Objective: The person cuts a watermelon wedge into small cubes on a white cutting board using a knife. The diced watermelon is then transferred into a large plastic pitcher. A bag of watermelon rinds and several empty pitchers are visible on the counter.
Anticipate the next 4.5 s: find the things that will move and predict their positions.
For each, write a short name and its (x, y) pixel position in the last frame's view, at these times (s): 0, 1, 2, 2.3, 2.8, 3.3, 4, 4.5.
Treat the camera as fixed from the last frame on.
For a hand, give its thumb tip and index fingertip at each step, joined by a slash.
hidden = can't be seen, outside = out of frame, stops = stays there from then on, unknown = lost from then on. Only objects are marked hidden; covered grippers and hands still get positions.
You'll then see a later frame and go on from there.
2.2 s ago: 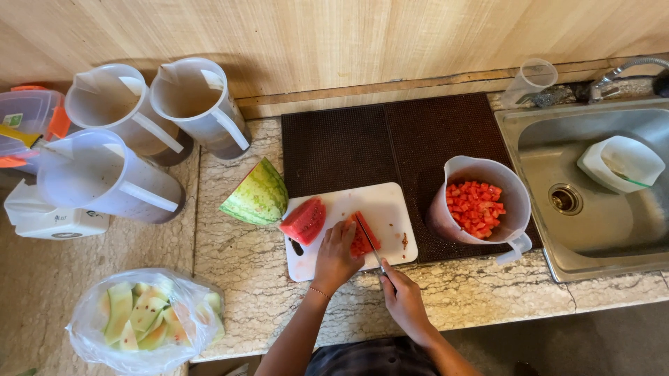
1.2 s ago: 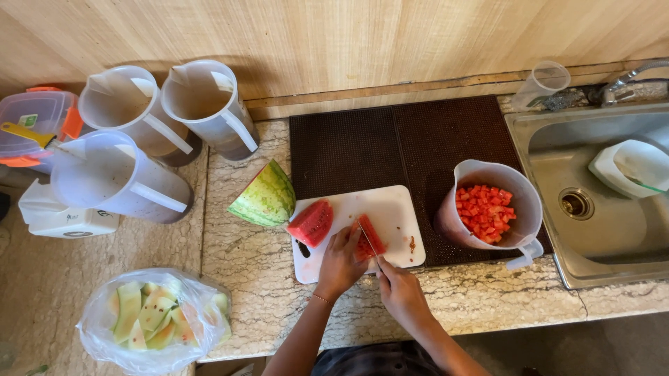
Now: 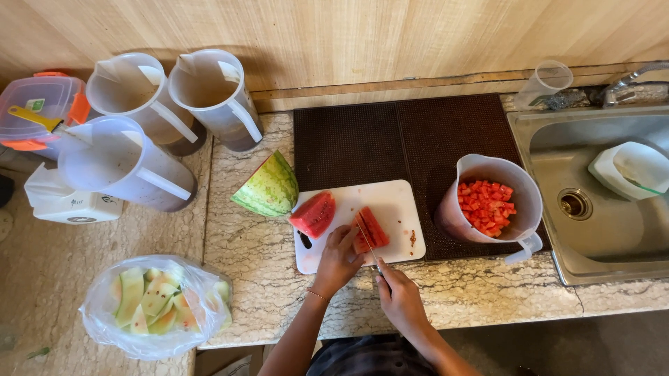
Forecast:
kitchen knife: (374, 256) (371, 249) (364, 256) (407, 248) (407, 256) (398, 256) (395, 257) (392, 254)
left hand: (361, 254)/(359, 229) (360, 252)/(353, 225) (343, 253)/(351, 231) (348, 233)/(382, 219) (365, 247)/(369, 220) (379, 249)/(371, 223) (384, 249)/(375, 222) (386, 246)/(377, 220)
right hand: (378, 280)/(378, 257) (375, 274)/(376, 251) (369, 279)/(369, 256) (409, 279)/(413, 256) (411, 281)/(413, 262) (397, 278)/(400, 256) (399, 282)/(400, 260) (394, 277)/(397, 256)

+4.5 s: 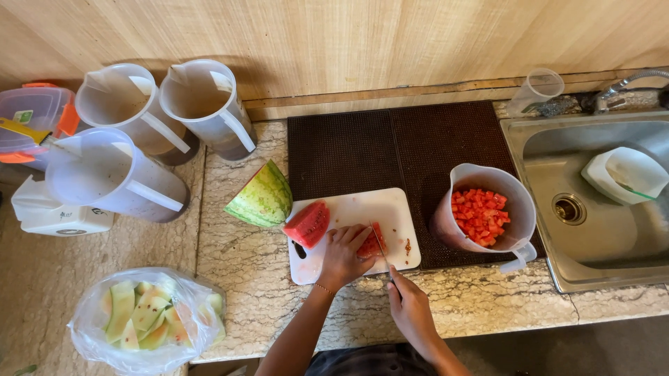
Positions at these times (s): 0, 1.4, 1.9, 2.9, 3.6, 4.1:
kitchen knife: (387, 264) (378, 259) (377, 266) (373, 262) (367, 260) (365, 266)
left hand: (380, 256)/(370, 230) (370, 258)/(366, 232) (364, 258)/(360, 235) (359, 259)/(352, 235) (359, 257)/(354, 238) (344, 253)/(346, 238)
right hand: (389, 287)/(392, 266) (381, 282)/(382, 261) (381, 292)/(382, 268) (378, 289)/(379, 266) (370, 286)/(371, 262) (371, 292)/(369, 270)

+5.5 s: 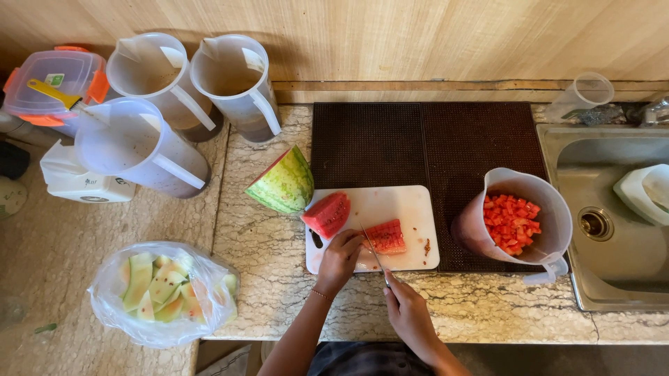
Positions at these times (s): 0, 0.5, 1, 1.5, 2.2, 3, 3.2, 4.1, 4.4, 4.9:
kitchen knife: (380, 266) (400, 261) (419, 267) (409, 261) (428, 262) (546, 270) (453, 266) (419, 261) (408, 263) (399, 260)
sliced watermelon flesh: (384, 238) (384, 238) (397, 240) (393, 236) (411, 233) (394, 242) (394, 242) (393, 240) (390, 239) (385, 238)
left hand: (361, 244)/(363, 238) (359, 245)/(362, 235) (406, 258)/(402, 218) (402, 256)/(400, 216) (423, 253)/(417, 210) (404, 199)/(408, 184) (389, 216)/(387, 201) (397, 261)/(389, 209) (393, 260)/(386, 213) (389, 258)/(380, 218)
right hand: (385, 292)/(386, 269) (406, 291)/(406, 267) (428, 292)/(425, 275) (417, 278)/(411, 263) (437, 282)/(430, 262) (553, 310)/(555, 279) (465, 291)/(459, 273) (431, 284)/(425, 268) (417, 282)/(412, 265) (408, 272)/(400, 258)

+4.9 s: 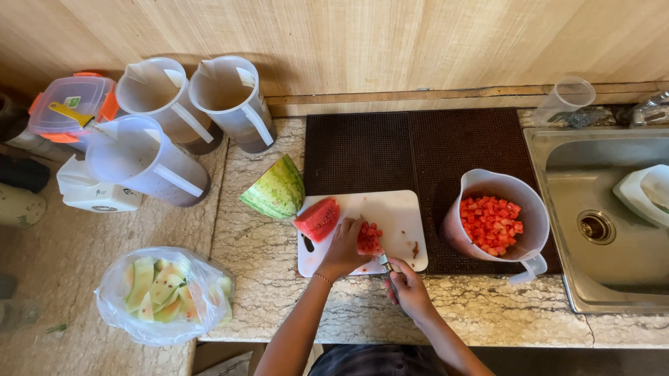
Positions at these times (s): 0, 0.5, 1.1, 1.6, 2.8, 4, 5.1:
kitchen knife: (385, 261) (391, 269) (459, 253) (532, 243) (400, 270) (375, 268) (521, 252)
sliced watermelon flesh: (369, 239) (371, 240) (445, 218) (370, 249) (370, 251) (360, 243) (509, 221)
left hand: (374, 259)/(365, 221) (381, 263)/(364, 216) (384, 245)/(378, 223) (369, 227)/(372, 234) (380, 263)/(371, 231) (366, 260)/(360, 232) (501, 230)/(504, 189)
right hand: (393, 273)/(386, 260) (398, 275)/(391, 262) (474, 273)/(466, 249) (537, 270)/(538, 244) (411, 298)/(408, 280) (381, 283)/(376, 269) (525, 275)/(524, 245)

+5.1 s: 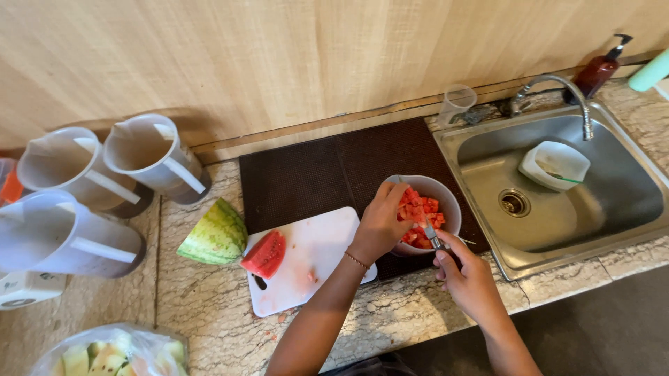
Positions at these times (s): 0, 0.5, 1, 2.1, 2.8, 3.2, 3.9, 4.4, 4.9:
kitchen knife: (433, 237) (433, 242) (363, 277) (352, 281) (320, 270) (356, 277) (351, 287) (360, 284) (359, 276)
peeled watermelon wedge: (264, 254) (264, 254) (264, 254) (264, 254) (269, 248) (274, 244) (298, 267) (288, 275) (291, 271)
left hand: (414, 222)/(408, 187) (284, 256)/(291, 250) (309, 281)/(311, 282) (221, 287)/(237, 265) (278, 266)/(256, 235) (283, 263)/(267, 225) (305, 285)/(295, 244) (286, 281)/(259, 281) (286, 256)/(275, 262)
right hand: (439, 255)/(435, 231) (444, 272)/(441, 244) (380, 299)/(373, 279) (365, 297)/(358, 282) (324, 287)/(320, 273) (360, 300)/(362, 283) (362, 308)/(358, 291) (374, 303)/(366, 286) (370, 298)/(365, 281)

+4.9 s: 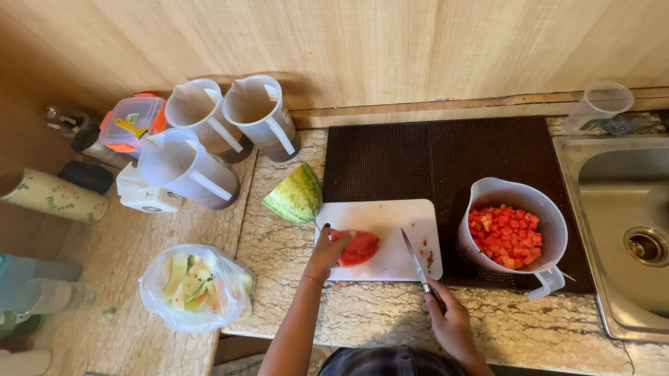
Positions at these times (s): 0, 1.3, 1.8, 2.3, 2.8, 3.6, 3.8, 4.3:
kitchen knife: (421, 273) (378, 250) (402, 267) (391, 270) (389, 271) (383, 257) (383, 260) (385, 268)
peeled watermelon wedge: (354, 248) (340, 242) (362, 239) (371, 233) (381, 229) (382, 227) (384, 228) (395, 229)
left hand: (352, 232)/(341, 234) (351, 258)/(337, 223) (366, 251)/(356, 229) (372, 246)/(375, 235) (376, 244)/(387, 231) (372, 242)/(382, 232) stops
right hand: (428, 298)/(426, 279) (389, 270)/(386, 252) (411, 293)/(410, 269) (393, 297)/(395, 273) (386, 307)/(395, 278) (379, 280)/(384, 259) (380, 286)/(384, 262) (386, 288)/(388, 268)

